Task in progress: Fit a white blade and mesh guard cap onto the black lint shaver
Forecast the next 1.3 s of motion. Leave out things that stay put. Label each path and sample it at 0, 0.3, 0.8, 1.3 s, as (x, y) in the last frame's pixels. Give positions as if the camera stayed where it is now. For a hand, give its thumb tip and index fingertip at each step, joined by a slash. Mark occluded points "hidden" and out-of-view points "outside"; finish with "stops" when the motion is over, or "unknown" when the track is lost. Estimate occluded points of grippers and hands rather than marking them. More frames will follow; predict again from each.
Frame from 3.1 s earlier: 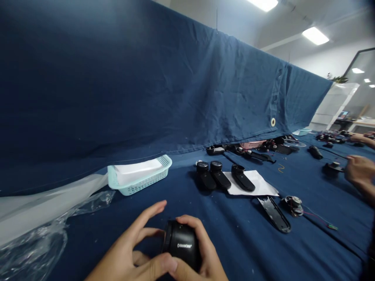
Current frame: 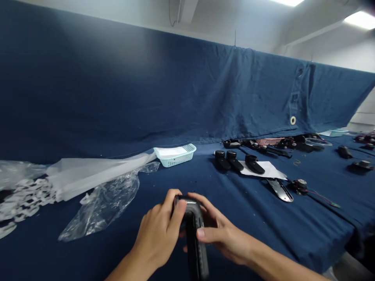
black lint shaver with mesh cap: (194, 233) (185, 267) outside (174, 238)
left hand: (180, 199)/(183, 201) (166, 213)/(175, 226) (155, 239)/(166, 242) (160, 203)/(161, 207)
right hand: (198, 235)/(190, 195) (186, 264)/(181, 210) outside/(178, 224) (172, 201)/(163, 208)

